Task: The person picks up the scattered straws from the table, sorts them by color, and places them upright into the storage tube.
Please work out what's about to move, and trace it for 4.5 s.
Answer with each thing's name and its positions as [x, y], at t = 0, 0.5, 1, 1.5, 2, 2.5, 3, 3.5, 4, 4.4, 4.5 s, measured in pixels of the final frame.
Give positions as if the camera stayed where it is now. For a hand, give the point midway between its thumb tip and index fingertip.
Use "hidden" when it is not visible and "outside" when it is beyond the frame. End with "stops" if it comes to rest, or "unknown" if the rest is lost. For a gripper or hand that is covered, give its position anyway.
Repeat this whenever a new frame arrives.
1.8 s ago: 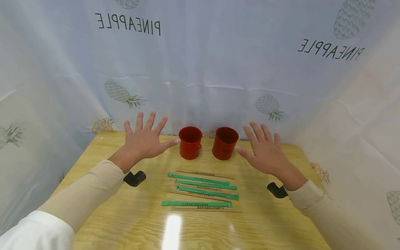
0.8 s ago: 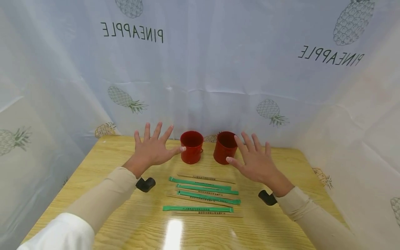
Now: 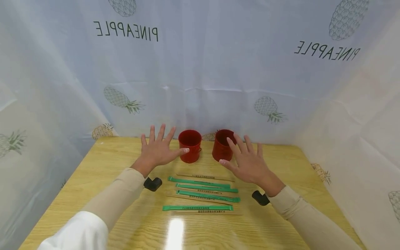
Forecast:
brown paper-wrapped straw: [205, 177] [205, 177] [205, 177] [205, 177] [205, 177] [205, 177] [204, 176] [206, 174] [215, 173] [226, 157] [229, 155]

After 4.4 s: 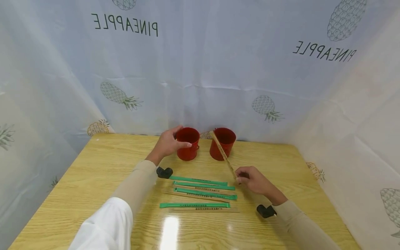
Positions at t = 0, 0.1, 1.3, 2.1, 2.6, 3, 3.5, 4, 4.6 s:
brown paper-wrapped straw: [224, 155] [227, 153] [200, 111] [179, 131] [174, 135] stops
right hand: [237, 182] [235, 180] [192, 138] [188, 140] [201, 152] [218, 178] [225, 193] stops

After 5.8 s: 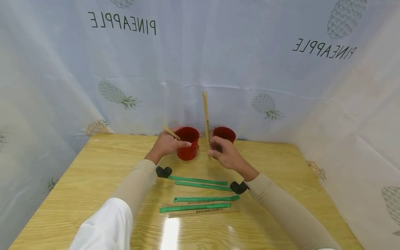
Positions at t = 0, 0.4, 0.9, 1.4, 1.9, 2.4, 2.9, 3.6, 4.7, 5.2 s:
brown paper-wrapped straw: [208, 123] [199, 110] [189, 110] [180, 112] [170, 121] [176, 133] stops
brown paper-wrapped straw: [197, 203] [197, 203] [197, 203] [197, 203] [197, 203] [197, 203] [197, 203] [197, 203] [197, 209] [200, 191]
right hand: [209, 153] [198, 136] [188, 131] [182, 131] [181, 137] [185, 137] [196, 149] [221, 193] [221, 207] [224, 201]

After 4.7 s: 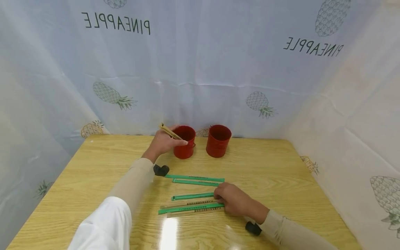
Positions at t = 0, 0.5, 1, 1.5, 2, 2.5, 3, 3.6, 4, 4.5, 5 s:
brown paper-wrapped straw: [193, 203] [197, 185] [199, 152] [194, 131] [181, 113] [168, 115] [170, 120] [173, 130] stops
right hand: [217, 203] [220, 196] [211, 179] [199, 159] [187, 140] [181, 134] [182, 137] [185, 136] [193, 151] [214, 185] [225, 209]

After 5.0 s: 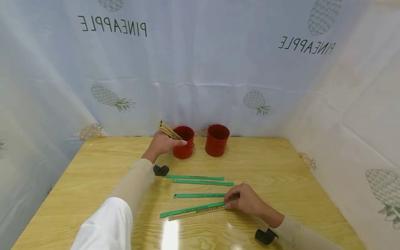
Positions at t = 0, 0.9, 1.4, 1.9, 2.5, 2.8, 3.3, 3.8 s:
brown paper-wrapped straw: [202, 211] [202, 214] [200, 192] [199, 155] [179, 117] [177, 113] [168, 116] [170, 130]
right hand: [224, 207] [226, 213] [222, 204] [207, 181] [188, 141] [183, 133] stops

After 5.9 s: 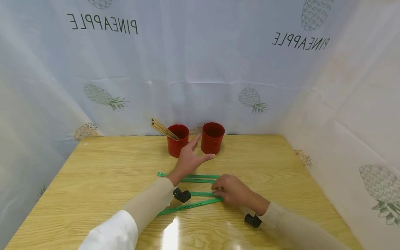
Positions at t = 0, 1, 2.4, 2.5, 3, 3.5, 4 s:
green paper-wrapped straw: [199, 194] [200, 189] [216, 107] [215, 105] [207, 109] [202, 115] [206, 131]
left hand: [206, 145] [208, 135] [214, 131] stops
right hand: [214, 196] [227, 193] [214, 127] [213, 124] [208, 126] [207, 131] [215, 135]

